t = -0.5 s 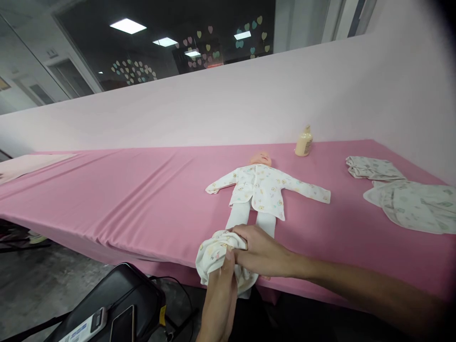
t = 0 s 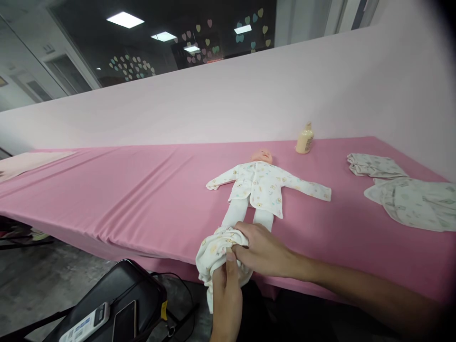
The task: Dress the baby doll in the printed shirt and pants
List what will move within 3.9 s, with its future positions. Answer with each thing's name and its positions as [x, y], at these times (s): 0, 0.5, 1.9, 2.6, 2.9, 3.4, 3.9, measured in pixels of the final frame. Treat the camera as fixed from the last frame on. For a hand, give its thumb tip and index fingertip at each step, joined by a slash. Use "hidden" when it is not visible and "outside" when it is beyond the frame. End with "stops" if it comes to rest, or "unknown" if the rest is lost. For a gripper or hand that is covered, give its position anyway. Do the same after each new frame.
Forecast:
white printed baby pants: [219, 255] [221, 244] [231, 225] [233, 226] [232, 231] [227, 239] [220, 246]
right hand: [236, 246]/[239, 247] [238, 236]/[235, 232] [238, 216]/[245, 210] [254, 223]/[243, 205] [234, 208]/[229, 199] [226, 212]/[226, 199] [240, 219]/[244, 221]

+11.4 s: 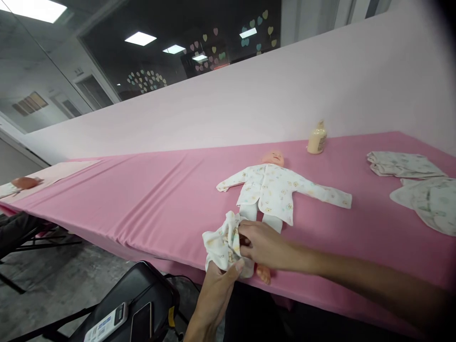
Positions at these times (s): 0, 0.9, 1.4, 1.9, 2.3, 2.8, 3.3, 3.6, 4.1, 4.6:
white printed baby pants: [225, 246] [228, 247] [231, 256] [240, 249] [241, 254] [246, 256] [248, 255] [247, 254] [247, 253] [253, 243]
baby doll in printed shirt: [266, 194] [267, 194] [267, 194] [269, 195] stops
left hand: [240, 256]/[231, 228] [239, 244]/[236, 230] [242, 254]/[229, 231] [259, 254]/[245, 230] [258, 255]/[242, 239] [258, 266]/[248, 257] [262, 257]/[253, 238] [259, 254]/[253, 238] [259, 251]/[251, 236] [275, 253]/[263, 234]
right hand: [244, 248]/[241, 250] [271, 242]/[257, 237] [263, 238]/[246, 232] unknown

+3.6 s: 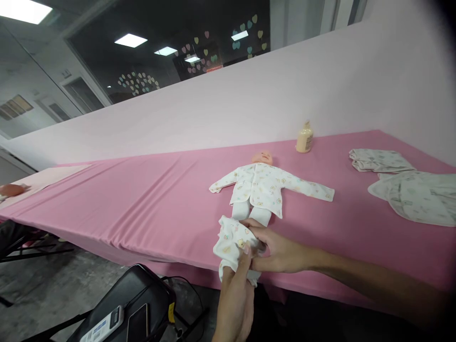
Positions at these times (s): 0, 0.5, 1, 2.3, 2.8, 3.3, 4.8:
white printed baby pants: [234, 246] [234, 246] [240, 236] [248, 236] [248, 235] [248, 235] [257, 227]
left hand: [245, 246]/[241, 233] [245, 243]/[240, 231] [259, 244]/[250, 228] [258, 264]/[263, 255] [264, 262]/[263, 249] [258, 252]/[252, 239] [264, 255]/[261, 251]
right hand: [249, 266]/[235, 249] [254, 279]/[251, 266] [253, 246]/[251, 243] [273, 258]/[266, 246] [275, 248]/[273, 242] [279, 256]/[271, 244] [275, 206]/[277, 210]

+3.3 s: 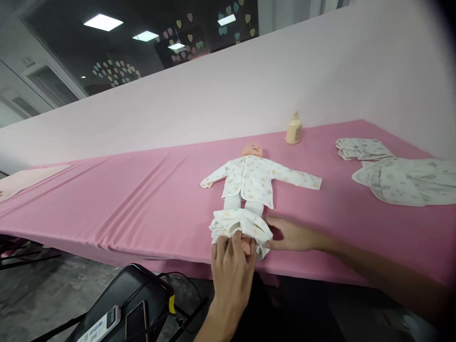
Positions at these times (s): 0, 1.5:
white printed baby pants: [239, 227] [249, 219]
left hand: [249, 243]/[243, 231] [255, 245]/[252, 242]
right hand: [269, 245]/[262, 235] [265, 198]/[268, 201]

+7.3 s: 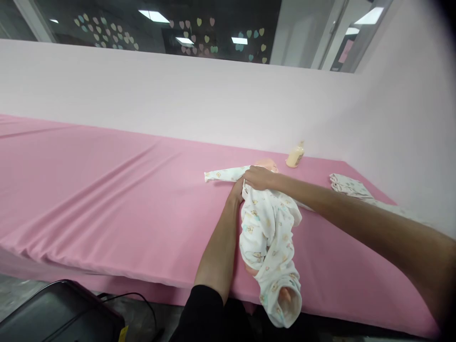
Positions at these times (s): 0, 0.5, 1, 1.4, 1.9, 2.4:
right hand: [249, 183]/[250, 186] [279, 215]/[283, 222] [262, 278]/[260, 261] [282, 298]/[265, 267] [283, 294]/[267, 273] [264, 295]/[266, 283]

